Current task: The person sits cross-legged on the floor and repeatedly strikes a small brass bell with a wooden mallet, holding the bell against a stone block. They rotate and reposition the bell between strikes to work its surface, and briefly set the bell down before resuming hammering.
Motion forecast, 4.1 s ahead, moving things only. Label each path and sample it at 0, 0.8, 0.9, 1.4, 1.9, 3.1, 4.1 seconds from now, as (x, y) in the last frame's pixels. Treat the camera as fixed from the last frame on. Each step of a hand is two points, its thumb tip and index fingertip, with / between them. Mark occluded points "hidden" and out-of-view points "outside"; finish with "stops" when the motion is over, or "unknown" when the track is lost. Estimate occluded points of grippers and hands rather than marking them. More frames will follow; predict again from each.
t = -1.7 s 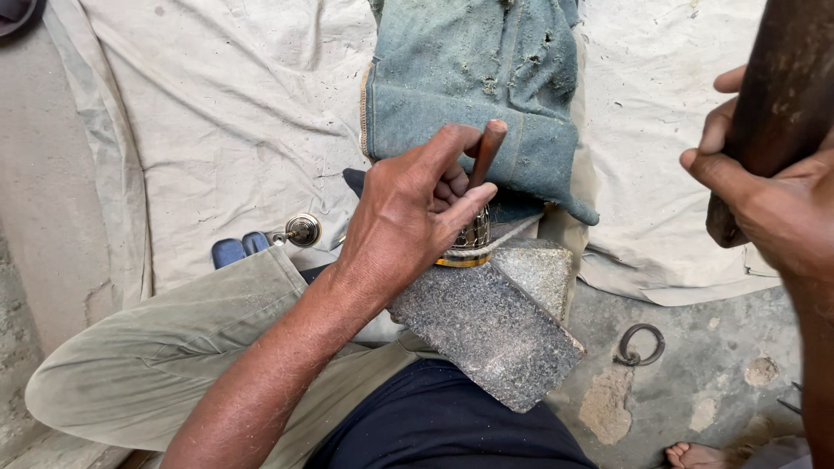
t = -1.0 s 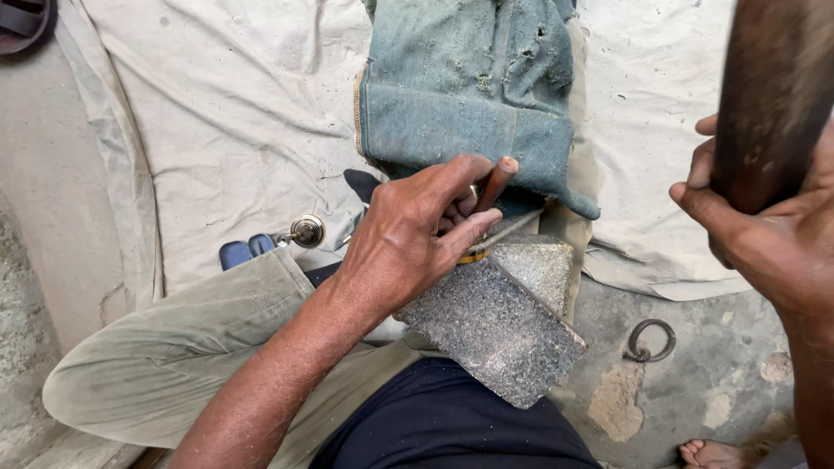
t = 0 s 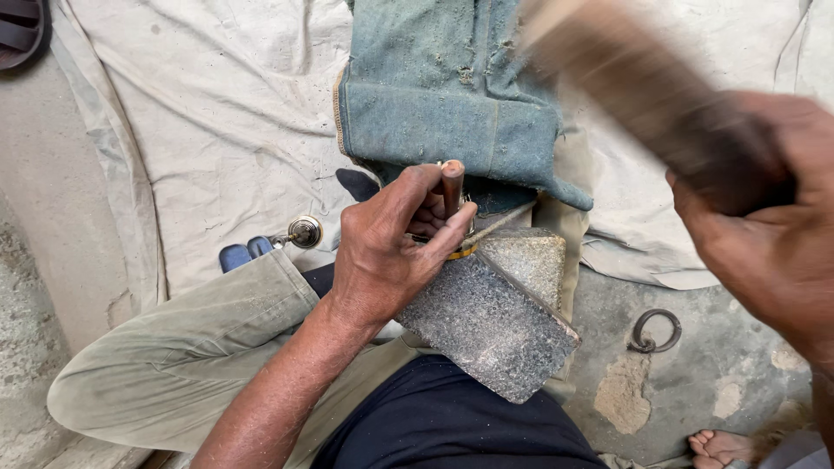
dark wooden mallet: (665, 111) (598, 235) (584, 295) hidden hidden hidden (676, 241)
small brown chisel: (451, 191) (405, 209) (413, 202) (420, 213) (423, 214) hidden (431, 150)
engraved brass bell: (461, 237) (461, 237) (446, 202) (450, 202) (443, 205) (439, 209) (428, 224)
worn blue denim cloth: (452, 89) (452, 89) (452, 89) (441, 59) (442, 48) (438, 65) (438, 65)
left hand: (470, 211)/(452, 176) (435, 225)/(411, 186) (464, 239)/(413, 176) (483, 251)/(431, 162) (495, 246)/(433, 165) (469, 259)/(416, 179) (445, 188)/(430, 139)
right hand: (669, 176)/(694, 121) (568, 248)/(590, 210) (570, 254)/(586, 226) (505, 178)/(525, 85) (489, 168)/(492, 80) (519, 229)/(512, 184) (642, 298)/(695, 226)

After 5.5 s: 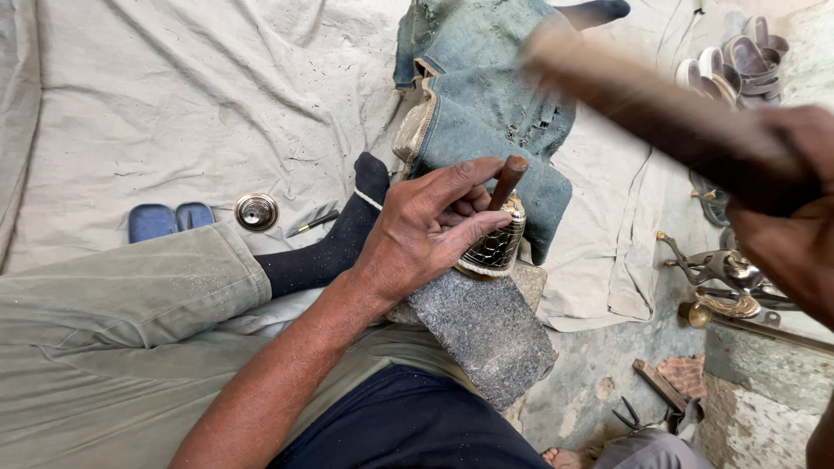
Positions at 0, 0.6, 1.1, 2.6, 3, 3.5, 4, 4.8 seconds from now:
dark wooden mallet: (684, 124) (725, 115) (773, 131) (748, 153) (674, 171) (736, 161) (639, 211) (656, 160)
left hand: (503, 228)/(503, 164) (495, 221)/(498, 156) (508, 222)/(509, 165) (508, 220)/(514, 165) (506, 222)/(523, 167) (503, 226)/(522, 168) (501, 224)/(524, 173) (499, 222)/(509, 160)
right hand: (716, 192)/(717, 155) (710, 203)/(728, 146) (706, 210)/(725, 167) (688, 222)/(705, 180) (691, 244)/(712, 204) (686, 246)/(705, 231) (693, 249)/(697, 218) (698, 230)/(718, 180)

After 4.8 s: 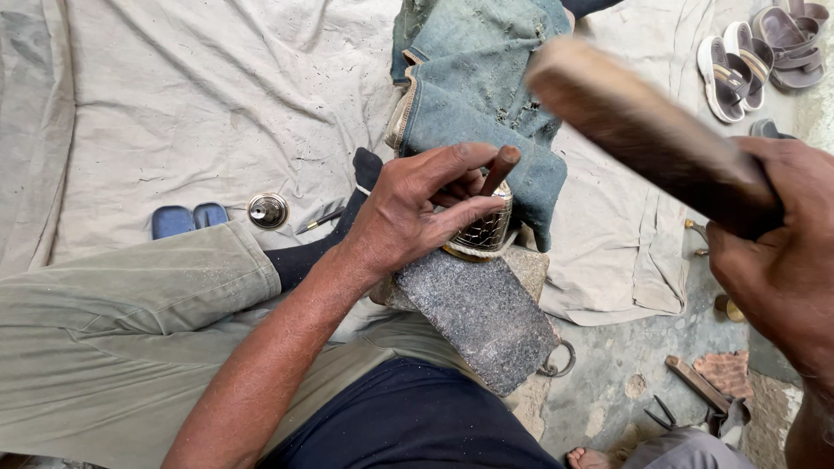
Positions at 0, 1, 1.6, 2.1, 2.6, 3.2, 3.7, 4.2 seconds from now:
dark wooden mallet: (658, 141) (680, 139) (711, 116) (705, 117) (786, 101) (681, 130) (591, 144) (745, 122)
small brown chisel: (496, 173) (505, 172) (504, 171) (503, 169) (501, 168) (512, 155) (509, 166) (514, 168)
left hand: (496, 211)/(501, 148) (500, 213)/(507, 151) (501, 210)/(509, 152) (501, 210)/(512, 151) (495, 208)/(506, 148) (511, 195)/(519, 136) (502, 197)/(511, 141) (502, 198)/(515, 141)
right hand: (708, 210)/(725, 156) (701, 204)/(717, 171) (727, 190)/(751, 149) (708, 200)/(730, 158) (685, 182)/(717, 136) (673, 211)/(693, 194) (661, 195)/(664, 161) (635, 168)/(652, 137)

